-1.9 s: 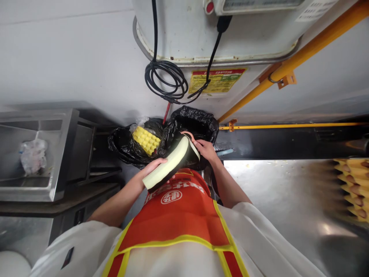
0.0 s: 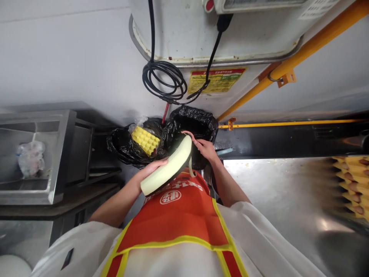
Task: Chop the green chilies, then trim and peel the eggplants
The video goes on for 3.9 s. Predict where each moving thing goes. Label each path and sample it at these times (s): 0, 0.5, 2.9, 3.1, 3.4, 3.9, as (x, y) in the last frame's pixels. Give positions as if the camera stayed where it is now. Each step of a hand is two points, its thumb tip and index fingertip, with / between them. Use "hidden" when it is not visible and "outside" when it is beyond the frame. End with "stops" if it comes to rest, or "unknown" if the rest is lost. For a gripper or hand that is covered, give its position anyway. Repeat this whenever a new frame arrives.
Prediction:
pale peeled eggplant: (170, 166) hidden (176, 155) (176, 163) (170, 162) (168, 148)
pink vegetable peeler: (193, 138) (180, 159) (189, 147) (195, 136) (198, 131) (183, 161)
right hand: (195, 141)/(192, 142) (185, 164)/(182, 167) (191, 152)/(188, 153) (196, 141)/(192, 143) (198, 137)/(195, 140) (187, 167)/(186, 169)

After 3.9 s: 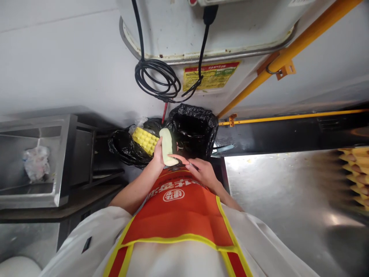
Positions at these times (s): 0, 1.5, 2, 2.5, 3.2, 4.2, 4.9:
pale peeled eggplant: (168, 147) (179, 162) (172, 159) (171, 150) (175, 163) (173, 157) (169, 153)
pink vegetable peeler: (182, 159) (193, 139) (200, 137) (183, 164) (191, 137) hidden (178, 165)
left hand: (163, 137)/(173, 139) (176, 152)/(185, 158) (169, 145)/(183, 151) (165, 138)/(176, 143) (173, 152)/(183, 158) (169, 142)/(181, 147) (164, 140)/(174, 145)
right hand: (186, 165)/(186, 168) (195, 144)/(191, 147) (202, 143)/(200, 145) (188, 170)/(187, 171) (193, 143)/(190, 145) unknown

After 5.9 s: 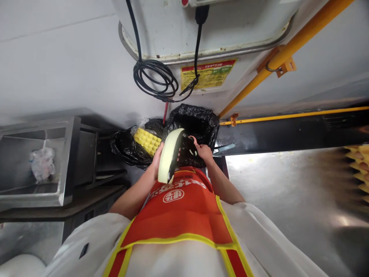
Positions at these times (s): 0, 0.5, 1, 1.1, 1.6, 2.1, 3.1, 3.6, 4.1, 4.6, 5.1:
pink vegetable peeler: (183, 152) (179, 162) (178, 159) (180, 155) (189, 140) (195, 149) (176, 154) (193, 136) (178, 158) (181, 138) (185, 143)
left hand: (164, 143)/(178, 148) (163, 140)/(174, 142) (164, 140)/(174, 144) (165, 141)/(175, 145) (168, 146)/(180, 151) (162, 142)/(173, 145) (161, 141)/(171, 143) (162, 145)/(175, 147) (159, 141)/(171, 144) stops

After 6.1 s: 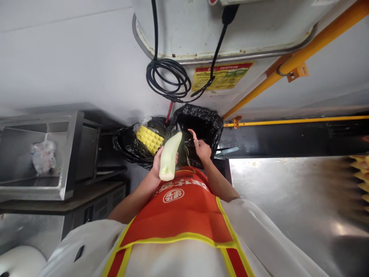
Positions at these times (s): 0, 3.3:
pale peeled eggplant: (170, 156) outside
pink vegetable peeler: (194, 136) outside
left hand: (164, 147)/(177, 150) outside
right hand: (195, 140)/(197, 143) outside

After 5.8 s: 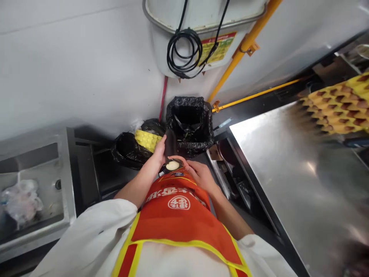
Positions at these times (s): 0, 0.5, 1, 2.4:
pink vegetable peeler: (183, 161) (192, 126) (190, 134) (203, 105)
dark purple eggplant: (171, 149) (178, 146) (186, 142) (178, 154)
right hand: (185, 166)/(181, 166) (194, 127)/(192, 132) (190, 135)/(193, 138) (199, 108)/(200, 113)

